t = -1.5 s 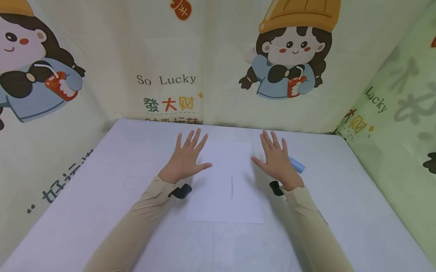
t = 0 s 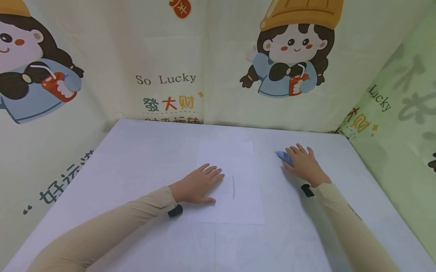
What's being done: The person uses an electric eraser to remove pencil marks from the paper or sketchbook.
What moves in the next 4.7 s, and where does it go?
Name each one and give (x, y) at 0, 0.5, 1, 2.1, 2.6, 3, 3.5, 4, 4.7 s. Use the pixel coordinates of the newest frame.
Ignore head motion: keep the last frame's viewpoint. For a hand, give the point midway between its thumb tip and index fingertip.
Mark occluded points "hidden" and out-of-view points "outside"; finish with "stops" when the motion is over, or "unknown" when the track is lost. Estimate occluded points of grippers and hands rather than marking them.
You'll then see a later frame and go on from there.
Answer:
blue electric eraser: (286, 157) (286, 159) (284, 158) (260, 162) (252, 167) (247, 165) (243, 165) (238, 163) (236, 162)
left hand: (219, 190) (214, 196) stops
right hand: (287, 158) (291, 161) (292, 162) (268, 163) (259, 169) (256, 170) (255, 170) (249, 169) (249, 167)

